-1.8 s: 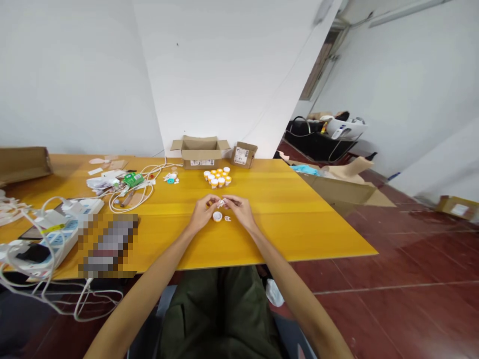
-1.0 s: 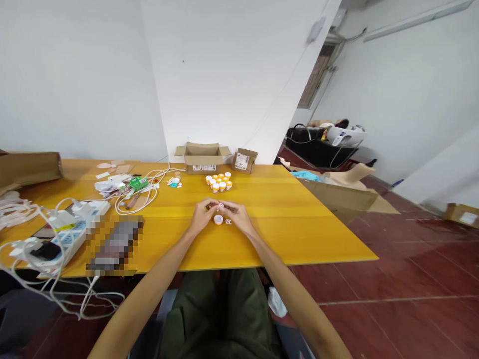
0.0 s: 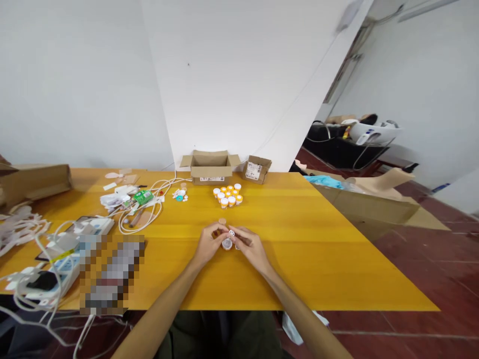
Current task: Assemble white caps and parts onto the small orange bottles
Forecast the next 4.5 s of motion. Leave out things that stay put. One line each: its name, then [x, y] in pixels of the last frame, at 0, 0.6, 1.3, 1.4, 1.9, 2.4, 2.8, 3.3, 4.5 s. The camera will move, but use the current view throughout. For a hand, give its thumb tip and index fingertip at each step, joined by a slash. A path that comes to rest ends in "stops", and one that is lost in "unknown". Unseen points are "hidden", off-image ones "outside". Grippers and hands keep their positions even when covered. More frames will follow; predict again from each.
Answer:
small white plastic insert: [231, 233] [233, 233] [233, 234] [233, 234] [233, 233] [232, 234] [232, 233] [231, 234] [241, 229]
left hand: [230, 233]/[230, 236] [232, 234]/[231, 236] [232, 233]/[232, 236] [232, 234]/[232, 236] [232, 236]/[230, 236] [233, 237]/[229, 236] [234, 236]/[230, 233] [234, 236]/[229, 234] [239, 245]/[238, 238]
right hand: [229, 237]/[223, 229] [231, 237]/[225, 229] [230, 238]/[226, 229] [230, 239]/[226, 229] [229, 238]/[227, 228] [229, 239]/[227, 229] [229, 238]/[229, 232] [228, 238]/[229, 233] [238, 228]/[238, 228]

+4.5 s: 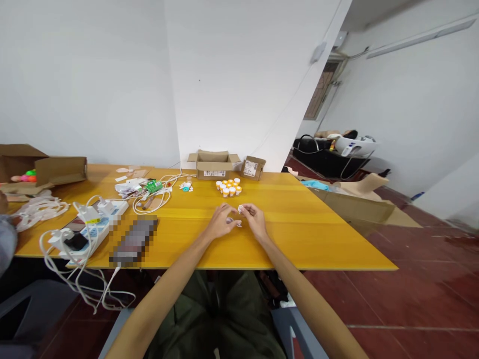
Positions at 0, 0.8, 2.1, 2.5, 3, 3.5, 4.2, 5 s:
small white plastic clip: [239, 223] [233, 213] [231, 211] [232, 211] [232, 212] [231, 211] [231, 212] hidden
left hand: [239, 222]/[239, 217] [236, 212]/[238, 215] [234, 209]/[236, 210] [234, 209]/[237, 211] [233, 212]/[238, 210] [233, 214]/[237, 211] [233, 215]/[236, 213] [235, 210]/[234, 209]

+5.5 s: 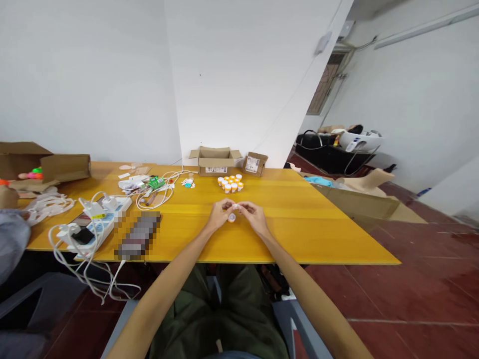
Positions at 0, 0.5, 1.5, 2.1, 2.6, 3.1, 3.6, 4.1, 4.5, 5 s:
small white plastic insert: [236, 205] [236, 205] [243, 204] [236, 211] [234, 213] stops
left hand: [238, 206]/[236, 208] [237, 205]/[235, 206] [236, 221]/[233, 212] [234, 223]/[231, 219] stops
right hand: [236, 206]/[235, 208] [237, 206]/[235, 207] [239, 204]/[239, 204] [233, 212]/[231, 210] [232, 213]/[229, 212] [231, 213]/[228, 212] [231, 213]/[226, 212] [231, 213]/[226, 214] [231, 213]/[228, 216] [231, 213]/[229, 217]

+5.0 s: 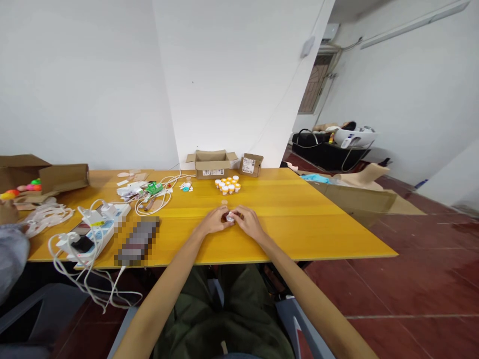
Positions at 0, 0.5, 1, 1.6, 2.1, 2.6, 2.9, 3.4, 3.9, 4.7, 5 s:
round white cap: [231, 218] [231, 219] [230, 218] [230, 211] [230, 210] [229, 211] [229, 212] [229, 209] [215, 196] [224, 207] [226, 208]
small white plastic insert: [231, 215] [230, 216] [230, 215] [229, 209] [228, 208] [226, 211] [226, 211] [226, 207] [216, 193] [227, 207] hidden
small translucent orange bottle: [224, 203] [224, 203] [224, 203] [224, 203] hidden hidden hidden hidden [225, 199] [234, 204] [232, 207]
left hand: [232, 223]/[228, 222] [232, 224]/[228, 222] [234, 224]/[229, 221] [234, 214]/[230, 214] [233, 214]/[233, 208] [234, 217]/[233, 211] [234, 217]/[234, 211] [235, 215]/[231, 208] [221, 200]/[217, 196] [230, 213]/[225, 207] [231, 213]/[229, 207]
right hand: [229, 215]/[228, 218] [230, 215]/[228, 219] [228, 215]/[229, 219] [233, 209]/[231, 212] [232, 212]/[233, 208] [233, 212]/[231, 211] [234, 210]/[231, 215] [233, 204]/[230, 218] [223, 208]/[218, 199] [231, 207]/[234, 202] [229, 211]/[231, 205]

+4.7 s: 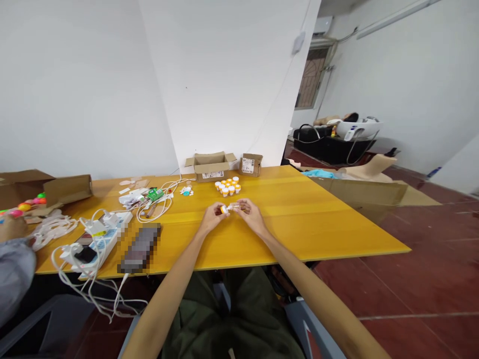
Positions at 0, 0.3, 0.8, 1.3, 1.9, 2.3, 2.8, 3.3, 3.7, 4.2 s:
right hand: [232, 209]/[235, 204] [230, 213]/[232, 207] [230, 214]/[231, 209] [230, 214]/[231, 210] [230, 214]/[230, 213] [229, 213]/[230, 212] [230, 215]/[231, 212] [229, 215]/[230, 213] [231, 209]/[232, 217] [235, 203]/[238, 224]

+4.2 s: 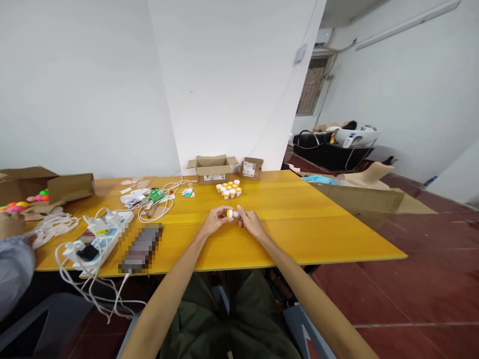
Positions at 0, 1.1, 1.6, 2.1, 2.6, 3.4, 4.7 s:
small translucent orange bottle: [235, 213] [232, 212] [233, 213] [234, 213] [228, 206] [227, 214] [228, 214]
right hand: [236, 206]/[239, 226] [232, 211]/[233, 214] [233, 210]/[234, 215] [231, 214]/[230, 213] [232, 214]/[232, 210] [231, 213]/[231, 216] [231, 209]/[231, 222]

